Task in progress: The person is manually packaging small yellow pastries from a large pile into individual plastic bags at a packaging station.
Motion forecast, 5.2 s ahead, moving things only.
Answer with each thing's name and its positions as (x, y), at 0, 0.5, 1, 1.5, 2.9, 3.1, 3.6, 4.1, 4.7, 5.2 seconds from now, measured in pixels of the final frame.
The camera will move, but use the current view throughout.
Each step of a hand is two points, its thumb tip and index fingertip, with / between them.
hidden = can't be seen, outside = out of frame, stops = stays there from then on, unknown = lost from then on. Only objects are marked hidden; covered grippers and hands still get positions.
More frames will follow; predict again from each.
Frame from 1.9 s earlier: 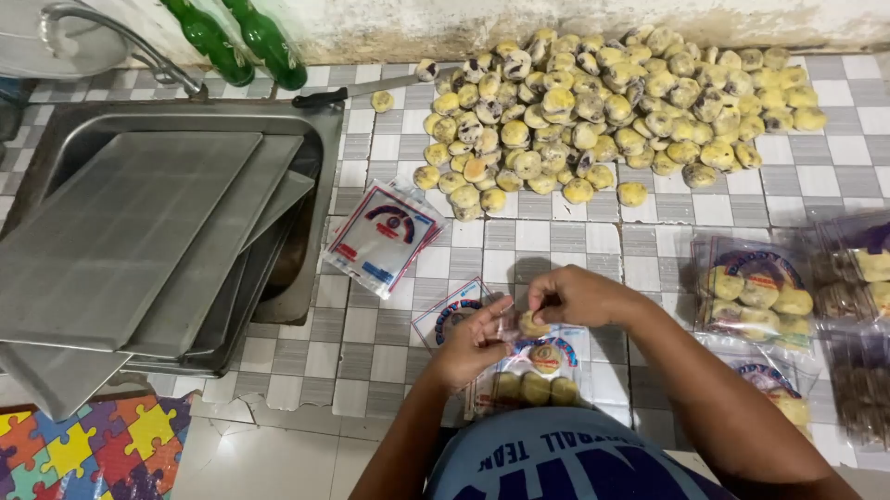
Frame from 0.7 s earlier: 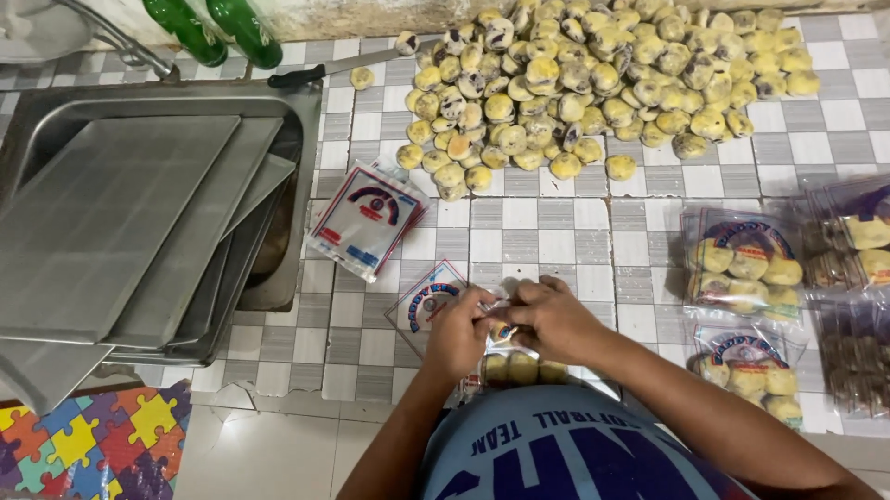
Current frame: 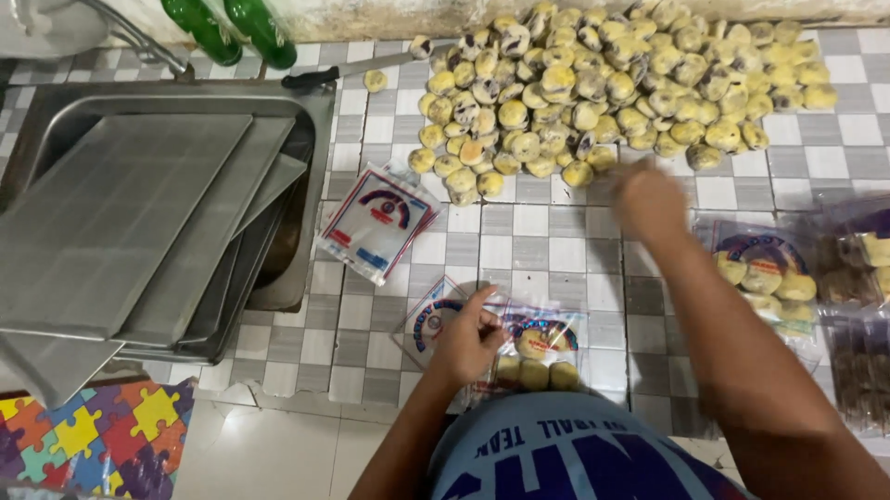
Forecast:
printed plastic pastry bag: (535, 354) (534, 353) (531, 358) (512, 355) (523, 342) (531, 338) (714, 401) (733, 387) (744, 371) (769, 366)
round yellow pastry: (592, 226) (561, 263) (505, 322) hidden hidden hidden hidden hidden hidden hidden
filled pastry bag: (763, 278) (763, 278) (763, 278) (763, 278) (763, 278) (763, 278) (763, 278) (763, 278) (765, 272) (777, 257)
left hand: (505, 336)/(493, 290) (499, 346)/(495, 295) (508, 355)/(498, 296) (509, 332)/(518, 306) (497, 315)/(483, 315) (512, 309)/(507, 304) (726, 376)/(726, 376) (737, 360)/(723, 339) (772, 325)/(782, 275) (785, 315)/(792, 258)
right hand: (618, 198)/(624, 195) (575, 269)/(564, 260) (515, 319)/(508, 314) (519, 371)/(524, 318) (542, 320)/(535, 293) (545, 308)/(541, 311) (787, 389)/(790, 355) (711, 449)/(739, 392) (723, 441)/(741, 387) (751, 424)/(757, 375)

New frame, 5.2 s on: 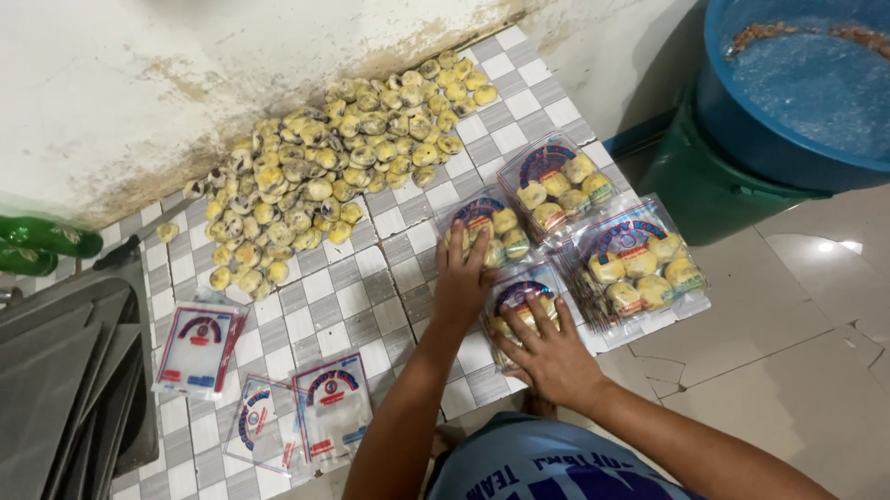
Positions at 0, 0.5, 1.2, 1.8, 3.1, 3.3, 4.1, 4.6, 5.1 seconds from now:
printed plastic pastry bag: (266, 424) (266, 424) (255, 414) (286, 401) (270, 433) (293, 422) (262, 392) (312, 400) (306, 399)
bunch of empty printed bags: (332, 406) (332, 406) (332, 406) (317, 369) (334, 361) (334, 361) (302, 368) (254, 389) (254, 389)
round yellow pastry: hidden hidden hidden (332, 290) (385, 301) (384, 302) (381, 303) (382, 303) (368, 297)
left hand: (503, 273)/(484, 230) (381, 321)/(351, 289) (309, 376)/(297, 363) (282, 356)/(286, 362) (270, 390)/(266, 343) (273, 435)/(272, 389) (298, 420)/(295, 408) (279, 398)/(263, 364) (269, 368)/(279, 364)
right hand: (500, 375)/(490, 333) (513, 400)/(496, 344) (313, 304)/(306, 288) (332, 298)/(346, 280) (379, 314)/(391, 292) (379, 310)/(389, 293) (377, 313)/(385, 295) (378, 313)/(383, 291) (359, 304)/(375, 287)

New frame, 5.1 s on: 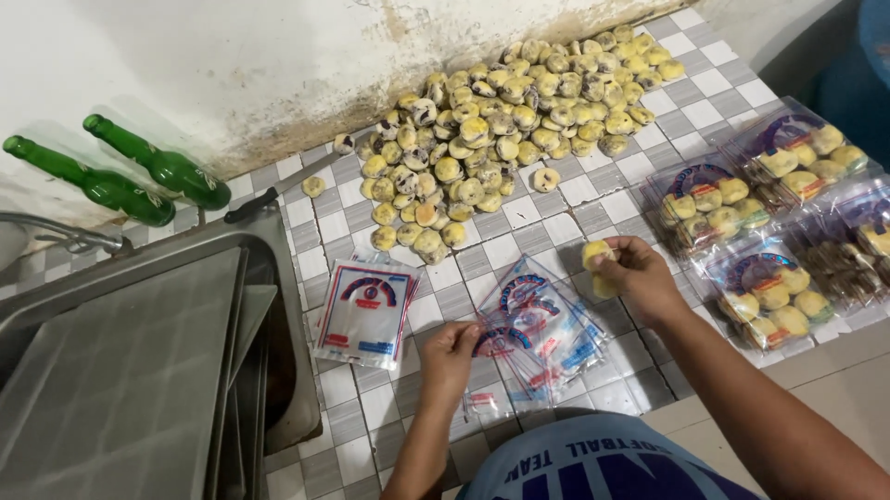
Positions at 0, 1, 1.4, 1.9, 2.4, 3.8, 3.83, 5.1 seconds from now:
printed plastic pastry bag: (503, 368) (495, 367) (496, 367) (499, 370) (491, 367) (518, 320) (518, 316) (536, 283)
round yellow pastry: (598, 256) (530, 327) (503, 355) (507, 359) (497, 380) hidden hidden hidden
round yellow pastry: (606, 285) hidden hidden (520, 338) hidden hidden hidden hidden
round yellow pastry: hidden (427, 243) (455, 268) (495, 305) (490, 343) hidden hidden hidden
left hand: (475, 329)/(481, 326) (470, 323)/(489, 329) (466, 323)/(487, 322) (466, 322)/(482, 314) (447, 315)/(472, 316) (514, 349)/(510, 339) (515, 347)/(510, 338) (513, 295)/(508, 292)
right hand: (594, 261)/(600, 246) (482, 328)/(497, 326) (443, 266)/(432, 252) (504, 311)/(493, 309) (509, 325)/(460, 299) (528, 362)/(516, 333) (530, 359)/(518, 331) (563, 326)/(553, 254)

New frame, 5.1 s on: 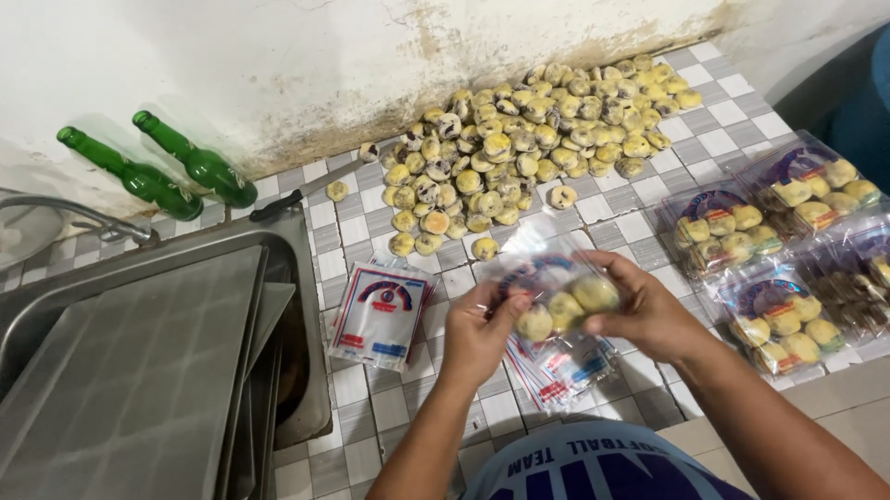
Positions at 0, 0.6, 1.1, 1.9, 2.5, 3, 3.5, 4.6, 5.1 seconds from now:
printed plastic pastry bag: (555, 292) (564, 293) (550, 283) (552, 337) (511, 389) (508, 386) (491, 383) stops
round yellow pastry: (485, 311) (485, 311) (485, 311) (485, 311) (487, 314) (495, 312) (496, 363) (488, 363) (487, 363)
left hand: (533, 301)/(528, 298) (548, 311)/(533, 310) (538, 299)/(532, 296) (533, 334)/(528, 351) (491, 393)/(492, 382) (493, 369)/(493, 369) (468, 337)/(490, 334) (460, 337)/(484, 334) (473, 379)/(470, 323)
right hand: (579, 335)/(572, 265) (534, 329)/(538, 306) (532, 325)/(536, 293) (550, 318)/(565, 349) (503, 310)/(493, 311) (502, 313)/(492, 312) (492, 330)/(495, 339) (501, 224)/(472, 192) (488, 266)/(499, 259)

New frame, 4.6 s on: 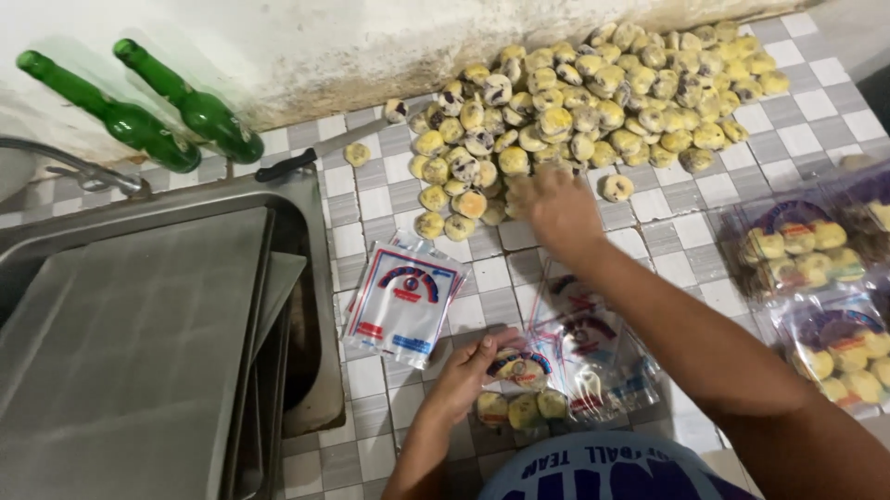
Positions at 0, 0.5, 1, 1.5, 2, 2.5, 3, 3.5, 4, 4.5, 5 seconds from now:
printed plastic pastry bag: (520, 389) (523, 391) (523, 381) (529, 394) (529, 400) (534, 406) (533, 413) (507, 387) (519, 400) (570, 426) (787, 384)
round yellow pastry: hidden (535, 259) (509, 295) (484, 344) (496, 356) hidden hidden hidden hidden hidden hidden
left hand: (493, 338)/(516, 333) (505, 387)/(503, 323) (486, 379)/(478, 347) (514, 380)/(464, 320) (509, 375)/(497, 364) (513, 380)/(496, 365) (515, 382)/(497, 385) (487, 382)/(483, 373) (502, 381)/(500, 387) (554, 402)/(543, 409) (790, 358)/(783, 349)
right hand: (548, 213)/(518, 173) (532, 262)/(544, 255) (517, 303)/(510, 294) (496, 349)/(484, 337) (520, 387)/(511, 347) (528, 388)/(522, 382) (540, 394)/(526, 390) (524, 387)/(515, 366) (529, 405)/(512, 383) (566, 415)/(569, 411) (840, 336)/(840, 329)

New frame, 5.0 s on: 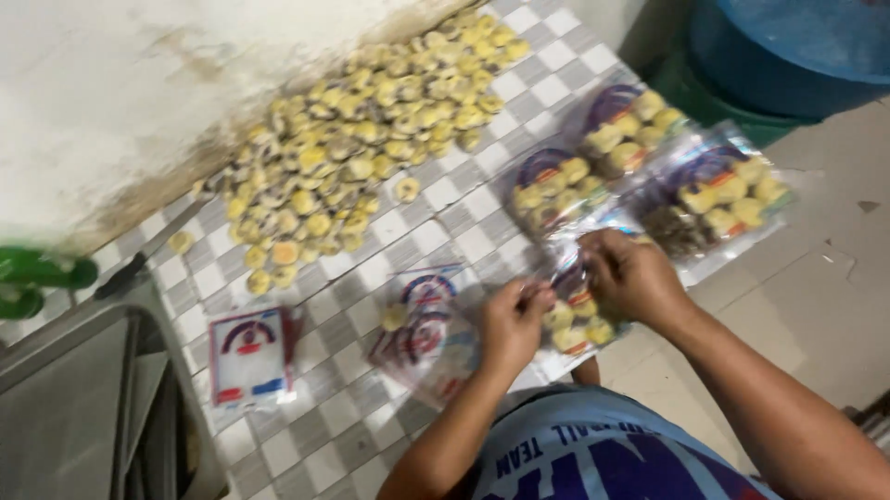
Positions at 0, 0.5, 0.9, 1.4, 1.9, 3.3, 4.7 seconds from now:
printed plastic pastry bag: (581, 308) (613, 259) (616, 247) (618, 268) stops
printed plastic pastry bag: hidden (458, 340) (439, 350) (398, 381) (396, 392) (357, 397) (353, 397)
round yellow pastry: (394, 318) (394, 318) (394, 318) (371, 326) (425, 327) hidden (376, 388)
pale pastry with dark spot: (406, 189) (406, 189) (406, 189) (406, 189) (406, 189) (406, 189) (346, 239)
left hand: (552, 291)/(548, 284) (574, 261)/(575, 244) (402, 351)/(374, 331) (377, 380)/(366, 363) (383, 356)/(350, 335) (349, 350)/(352, 345) (335, 369)/(341, 352)
right hand: (579, 259)/(582, 251) (601, 303)/(593, 250) (582, 315)/(575, 265) (369, 353)/(366, 326) (422, 339)/(429, 329) (376, 360)/(370, 364) (347, 252)/(345, 236)

